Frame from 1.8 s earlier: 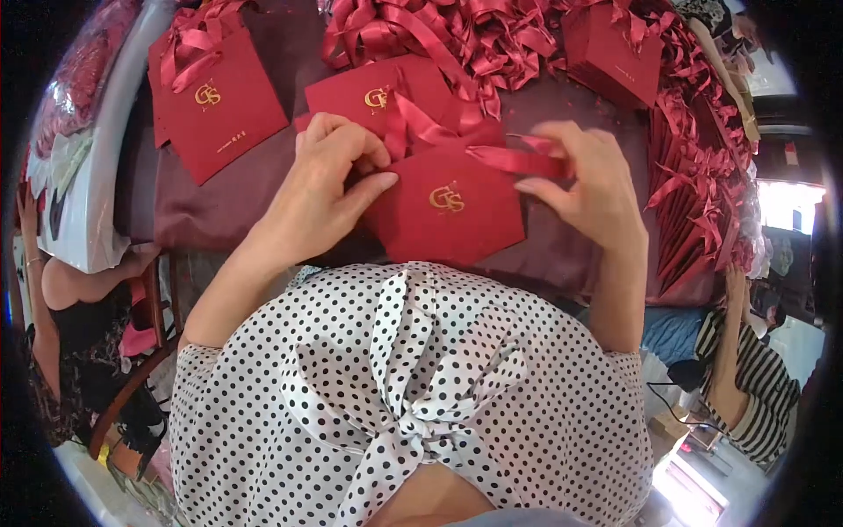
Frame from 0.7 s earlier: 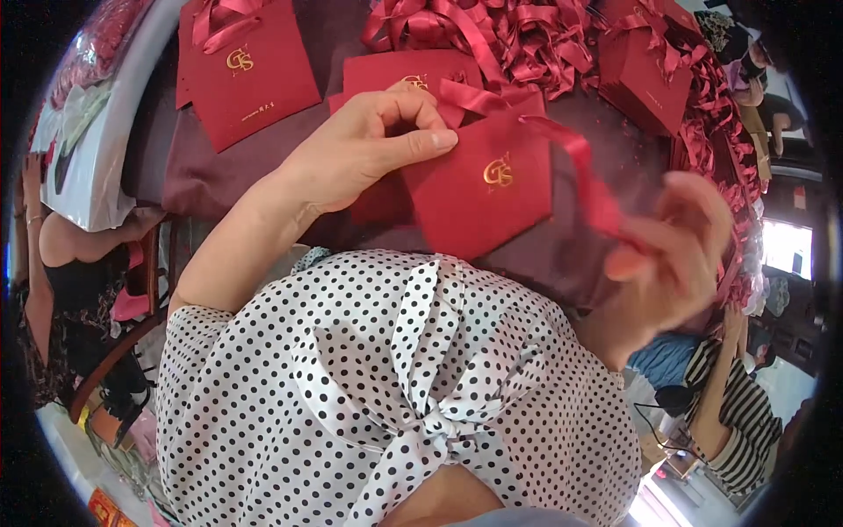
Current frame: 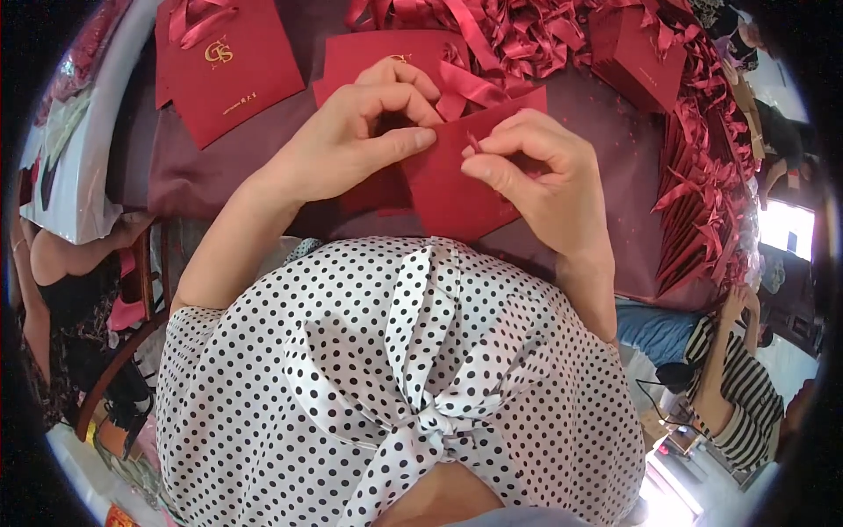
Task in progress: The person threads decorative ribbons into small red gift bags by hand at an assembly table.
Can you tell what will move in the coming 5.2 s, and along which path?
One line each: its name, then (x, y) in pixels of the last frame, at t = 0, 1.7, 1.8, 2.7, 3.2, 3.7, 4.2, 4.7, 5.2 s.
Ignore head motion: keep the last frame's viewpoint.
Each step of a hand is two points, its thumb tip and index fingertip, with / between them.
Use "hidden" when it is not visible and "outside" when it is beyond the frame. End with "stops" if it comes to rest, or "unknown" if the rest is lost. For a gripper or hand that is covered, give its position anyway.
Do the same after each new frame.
red gift bag with gold logo: (461, 178) (459, 208) (477, 210) (230, 58) (231, 36) (239, 57) stops
red satin ribbon: (477, 145) (473, 181) (456, 98) (211, 12) stops
red satin ribbon: hidden hidden hidden hidden (493, 28) (493, 28) (512, 36) (602, 125) (652, 249)
left hand: (429, 144)/(425, 136) (428, 129)/(425, 113) (397, 34)/(383, 25) (210, 79)/(151, 69) (269, 89)/(256, 25) (216, 56)/(208, 42) (206, 62)/(200, 60) (548, 119)/(565, 100) (522, 254)/(537, 232)
right hand: (473, 152)/(481, 149) (472, 237)/(504, 196) (494, 234)/(525, 209) (415, 124)/(417, 76) (487, 132)/(492, 122) (516, 101)/(521, 101) (534, 83)/(543, 77) (632, 146)/(642, 130) (759, 348)/(779, 318)

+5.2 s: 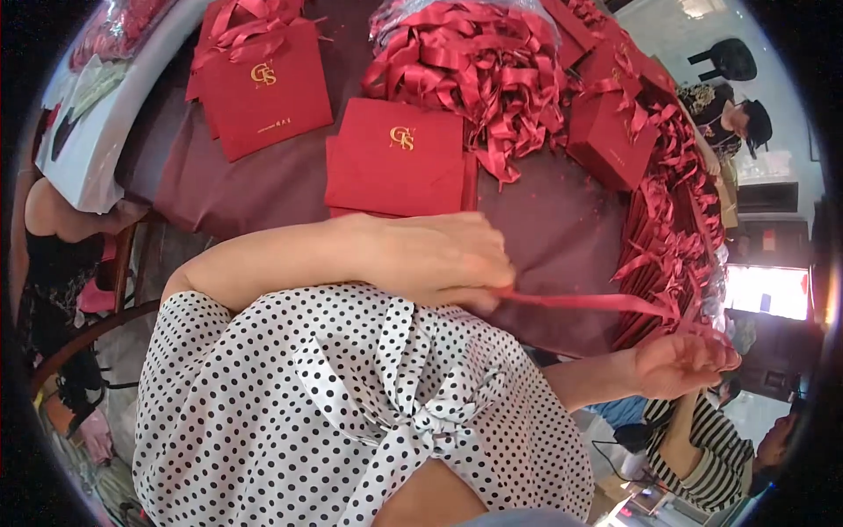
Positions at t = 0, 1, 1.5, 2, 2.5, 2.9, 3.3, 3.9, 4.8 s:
red gift bag with gold logo: (400, 157) (394, 197) (386, 218) (382, 229) (384, 231) (377, 225) (387, 222) (399, 240) (416, 251)
red satin ribbon: (586, 302) (483, 285) (471, 287) (459, 286) (457, 289) (456, 291) (465, 287) (488, 314) (481, 328)
left hand: (480, 309)/(496, 292) (429, 148)/(427, 131) (422, 172)/(420, 171) (423, 182)/(421, 184) (430, 179)/(426, 184) (395, 176)/(393, 175) (407, 186)/(394, 175) (409, 204)/(405, 192) (445, 204)/(446, 193)
right hand: (711, 393)/(731, 364) (479, 200)/(473, 186) (448, 198)/(448, 189) (440, 211)/(444, 205) (444, 212)/(445, 203) (434, 199)/(437, 188) (432, 190)/(435, 182) (426, 205)/(433, 188) (457, 214)/(464, 200)

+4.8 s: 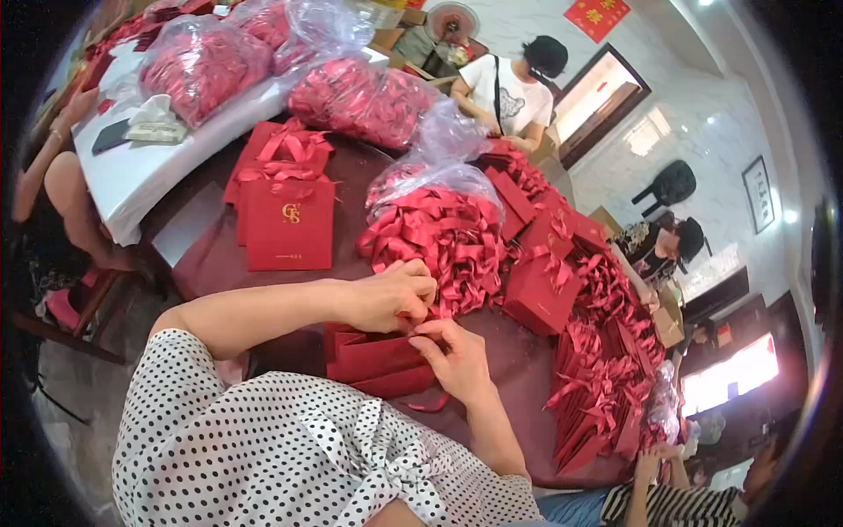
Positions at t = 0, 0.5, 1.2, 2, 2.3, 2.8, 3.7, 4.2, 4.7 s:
red gift bag with gold logo: (385, 358) (406, 352) (394, 351) (388, 352) (384, 354) (383, 360) (377, 364) (382, 359) (405, 358)
red satin ribbon: (429, 403) (425, 307) (494, 385) (411, 365) (408, 369) (395, 341) (390, 336) (402, 324) (427, 332)
left hand: (407, 331)/(409, 323) (392, 332)/(398, 308) (378, 321)/(372, 312) (393, 311)/(387, 322) (392, 317)/(383, 323) (390, 322)/(375, 325) (390, 324)/(381, 330) (371, 335)/(369, 339) (377, 326)/(382, 322)
right hand: (415, 338)/(421, 329) (434, 326)/(440, 316) (546, 469)/(547, 445) (408, 336)/(408, 324) (400, 344)/(400, 335) (398, 345)/(403, 340) (393, 346)/(395, 343) (383, 351)/(392, 340) (392, 364)/(407, 357)

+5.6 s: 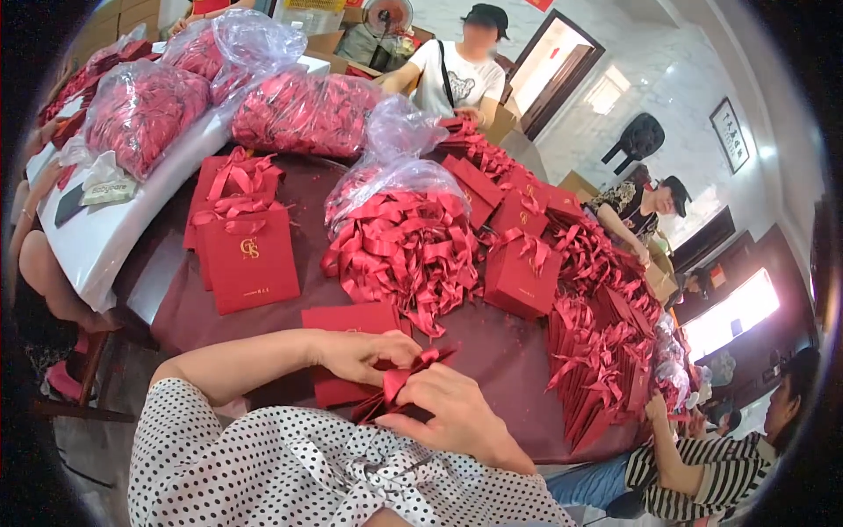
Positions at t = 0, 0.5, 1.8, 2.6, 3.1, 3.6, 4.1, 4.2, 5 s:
red gift bag with gold logo: (398, 393) (400, 390) (381, 351) (354, 352) (349, 360) (350, 362) (377, 358) (372, 361) (372, 365)
red satin ribbon: (400, 377) (413, 326) (392, 276) (368, 289) (358, 294) hidden hidden hidden hidden
red satin ribbon: hidden hidden hidden hidden hidden (419, 299) (458, 317) (421, 322) (389, 322)
left hand: (389, 391)/(399, 383) (395, 327)/(394, 320) (373, 293)/(374, 267) (370, 310)/(363, 304) (354, 320)/(353, 315) (356, 333)/(349, 324) (374, 330)/(367, 319) (376, 328)/(372, 322) (373, 326)/(374, 320)
right hand: (385, 424)/(406, 405) (385, 425)/(407, 398) (432, 354)/(433, 344) (536, 284)/(535, 273) (449, 330)/(449, 321) (421, 300)/(422, 288) (488, 303)/(491, 288) (417, 326)/(421, 315) (393, 329)/(396, 323)

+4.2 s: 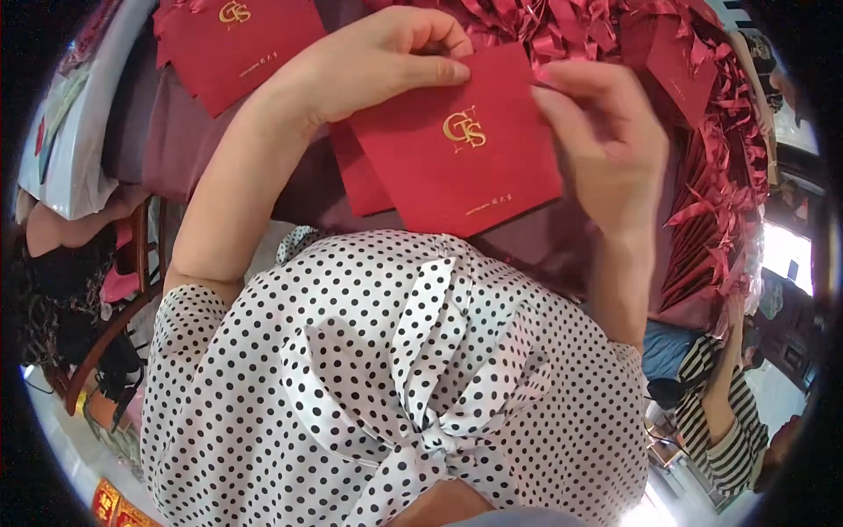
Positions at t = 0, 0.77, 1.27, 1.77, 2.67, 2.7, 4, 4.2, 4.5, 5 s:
red gift bag with gold logo: (461, 140) (459, 147) (462, 150) (452, 158) (446, 174) (447, 175) (460, 166) (462, 176) (480, 165) (480, 162)
red satin ribbon: hidden hidden hidden hidden hidden hidden (476, 71) (488, 79) (503, 58) hidden
red satin ribbon: (560, 82) (494, 74) (569, 65) (564, 75) (449, 74) (437, 65) (580, 169) (534, 131) (503, 113) (490, 97)
left hand: (468, 84)/(460, 73) (463, 80)/(465, 70) (475, 92)/(484, 80) (455, 97)/(456, 86) (415, 72)/(415, 65) (398, 58)/(397, 54) (437, 136)/(410, 115) (441, 145)/(420, 135) (459, 124)/(437, 113) (459, 127)/(449, 114)
right hand: (551, 87)/(559, 70) (500, 86)/(507, 78) (494, 93)/(500, 87) (480, 102)/(489, 90) (487, 134)/(500, 101) (491, 130)/(505, 97) (647, 195)/(657, 180) (520, 174)/(523, 143) (491, 131)/(489, 114) (487, 108)/(490, 98)

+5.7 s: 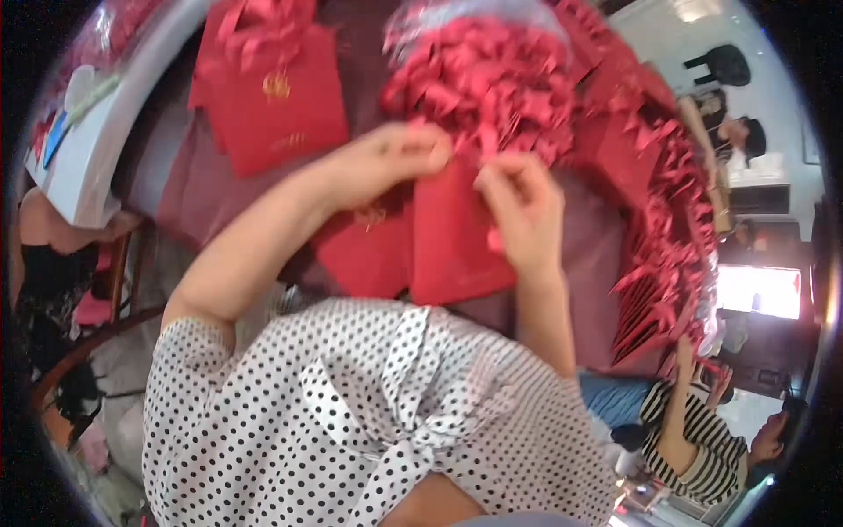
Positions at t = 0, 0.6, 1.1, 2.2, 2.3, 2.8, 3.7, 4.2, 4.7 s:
red gift bag with gold logo: (464, 229) (450, 247) (463, 253) (448, 261) (452, 265) (456, 294) (486, 284) (484, 267) (391, 180)
red satin ribbon: hidden hidden hidden (500, 170) (480, 170) (487, 211) hidden hidden hidden
red satin ribbon: (493, 237) (467, 175) (471, 179) (461, 203) (467, 221) (458, 269) (487, 237) (443, 192) (425, 90)
left hand: (447, 164)/(446, 173) (443, 176)/(442, 187) (446, 205)/(450, 199) (444, 208)/(440, 204) (436, 227)/(437, 221) (435, 270)/(435, 261) (427, 258)/(438, 243) (399, 168)/(406, 157) (384, 203)/(361, 129)
right hand: (483, 176)/(485, 170) (478, 189)/(481, 183) (478, 196)/(481, 188) (455, 228)/(467, 220) (455, 240)/(466, 226) (453, 280)/(466, 266) (477, 302)/(492, 295) (476, 304)/(493, 286) (427, 172)/(446, 132)

